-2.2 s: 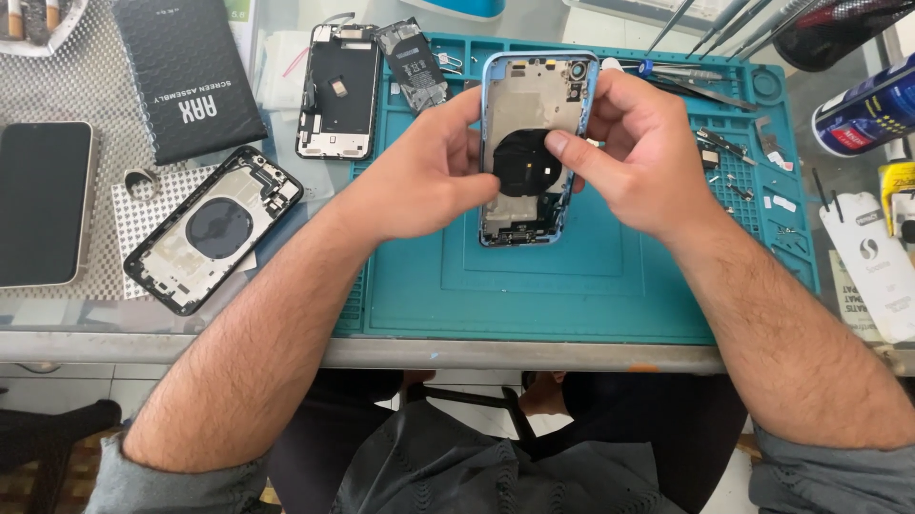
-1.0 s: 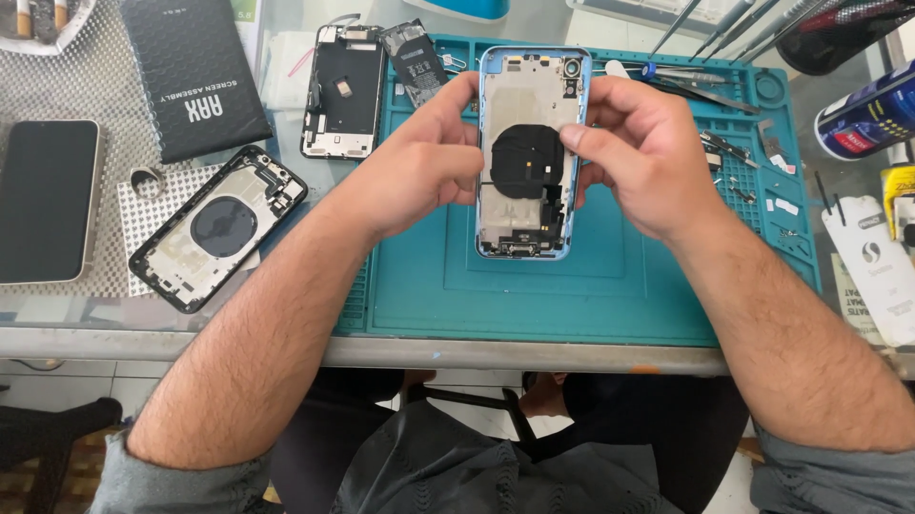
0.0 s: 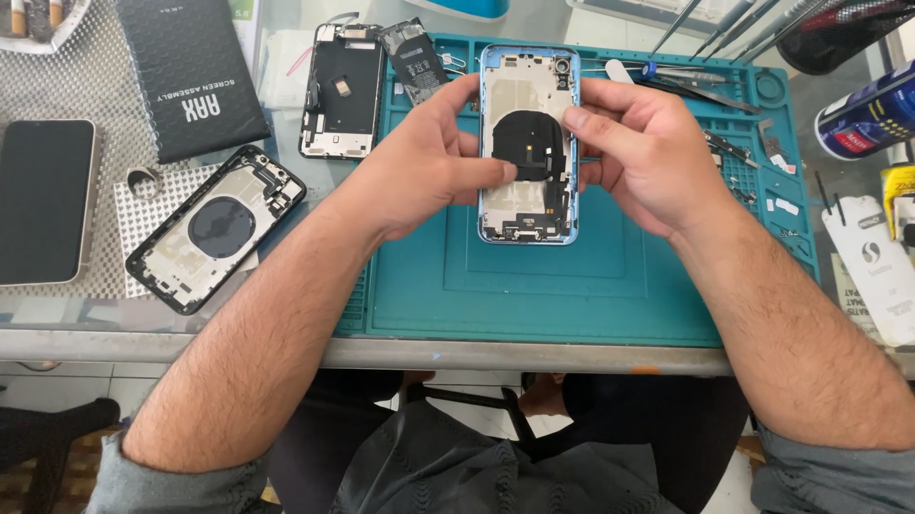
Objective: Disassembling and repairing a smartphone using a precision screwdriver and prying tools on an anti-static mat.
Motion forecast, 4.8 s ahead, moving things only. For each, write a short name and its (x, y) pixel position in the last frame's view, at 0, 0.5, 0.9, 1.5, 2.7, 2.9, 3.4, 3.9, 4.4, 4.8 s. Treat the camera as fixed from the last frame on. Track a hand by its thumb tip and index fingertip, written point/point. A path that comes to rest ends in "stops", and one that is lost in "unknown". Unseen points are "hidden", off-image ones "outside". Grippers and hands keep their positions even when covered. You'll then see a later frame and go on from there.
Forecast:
blue phone housing: (529, 144) (519, 130) (519, 133) (522, 139) (528, 121) stops
left hand: (514, 172)/(512, 84) (499, 143)/(506, 73) (478, 122)/(513, 88) (480, 131)/(518, 94) (506, 147)/(510, 52) (510, 148)/(522, 63) (521, 161)/(526, 71) (523, 153)/(522, 108) (522, 162)/(524, 110) (524, 162)/(523, 113)
right hand: (566, 113)/(539, 96) (566, 154)/(556, 88) (522, 198)/(516, 150) (515, 208)/(502, 164) (577, 121)/(578, 67) (558, 133)/(548, 118) (563, 143)/(551, 123) (553, 154)/(545, 105) (554, 150)/(545, 120) (553, 150)/(545, 119)

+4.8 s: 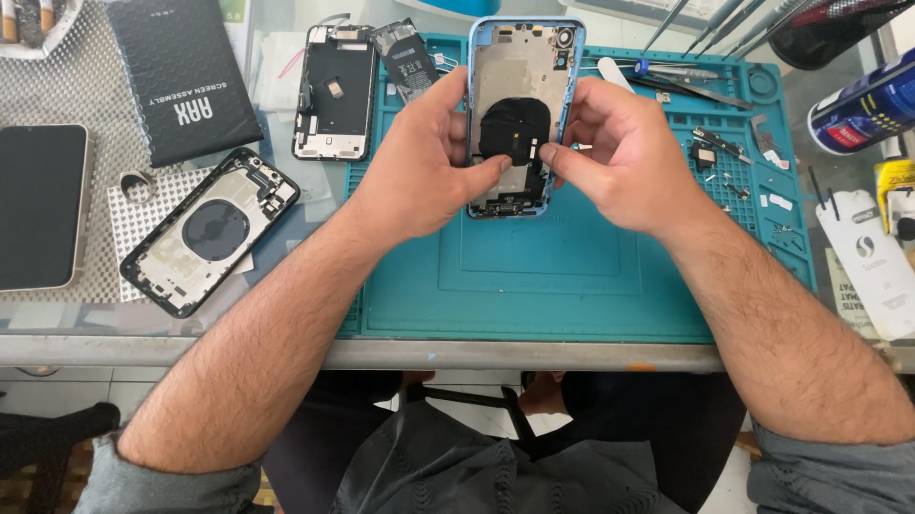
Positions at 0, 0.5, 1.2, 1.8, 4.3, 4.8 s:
blue phone housing: (518, 120) (518, 119) (510, 116) (544, 198) (537, 230) (537, 230)
left hand: (512, 161)/(510, 112) (509, 160)/(515, 95) (510, 149)/(504, 89) (527, 209)/(500, 69) unknown
right hand: (541, 149)/(533, 118) (541, 151)/(531, 117) (564, 153)/(522, 105) (575, 271)/(556, 164) (626, 188)/(636, 169) (622, 190)/(632, 177)

